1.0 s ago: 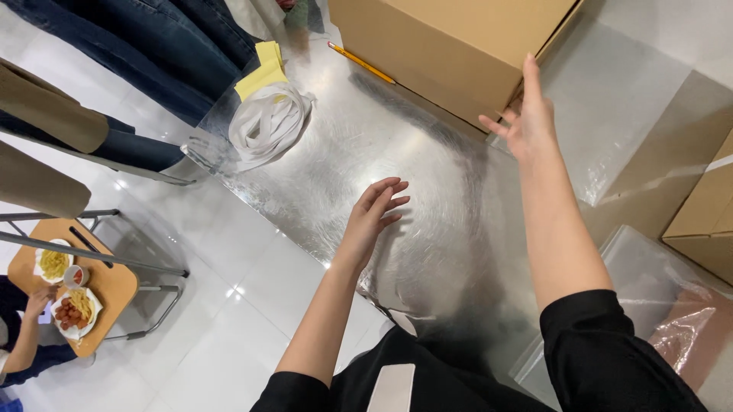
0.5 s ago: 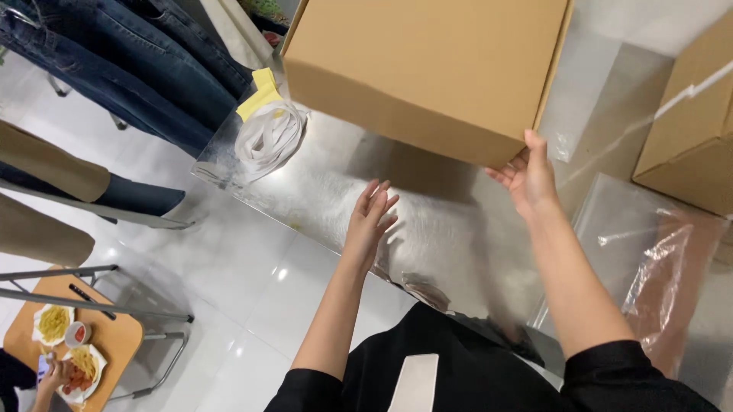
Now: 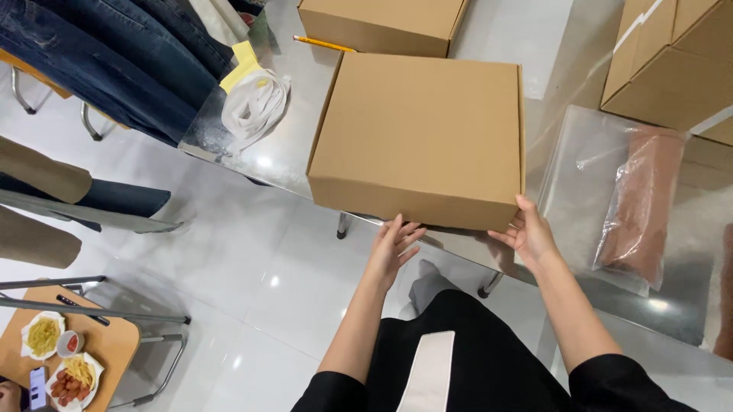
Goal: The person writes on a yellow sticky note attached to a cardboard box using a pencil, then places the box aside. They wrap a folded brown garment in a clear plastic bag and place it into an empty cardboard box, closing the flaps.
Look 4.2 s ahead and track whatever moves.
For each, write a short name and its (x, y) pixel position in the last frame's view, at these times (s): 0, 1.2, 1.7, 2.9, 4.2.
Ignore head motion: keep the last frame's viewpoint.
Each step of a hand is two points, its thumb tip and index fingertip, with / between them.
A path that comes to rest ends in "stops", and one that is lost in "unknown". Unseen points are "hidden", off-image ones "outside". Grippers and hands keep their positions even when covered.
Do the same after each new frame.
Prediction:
brown cardboard mailer box: (418, 137) (430, 85) (422, 67) (416, 86) (394, 125)
brown garment in clear plastic bag: (628, 201) (628, 201) (628, 201) (603, 204) (470, 88)
left hand: (398, 216)/(404, 222) (429, 88)/(432, 90) (438, 167)/(437, 172) (447, 177)/(434, 186) (387, 158)/(388, 166)
right hand: (523, 193)/(502, 204) (503, 26)/outside (481, 4)/outside (665, 198)/(692, 223) (496, 94)/(495, 62)

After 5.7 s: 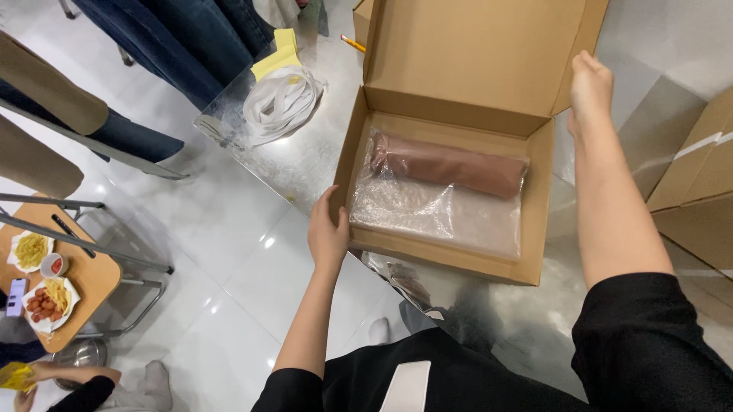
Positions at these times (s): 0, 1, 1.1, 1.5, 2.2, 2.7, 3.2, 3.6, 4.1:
brown cardboard mailer box: (452, 143) (445, 205) (448, 209) (444, 213) (436, 211) (449, 213) (494, 188) (495, 189) (489, 198)
left hand: (339, 212)/(336, 187) (290, 167)/(303, 157) (285, 173)/(299, 161) (325, 204)/(322, 191) (339, 224)/(328, 208) (316, 216)/(334, 212) (295, 192)/(321, 157) (294, 178)/(310, 141) (310, 137)/(323, 116)
right hand: (576, 57)/(585, 51) (636, 213)/(610, 193) (621, 243)/(600, 229) (568, 306)/(561, 285) (515, 271)/(533, 257) (580, 266)/(562, 268) (657, 242)/(652, 255) outside/(695, 207) outside/(687, 170)

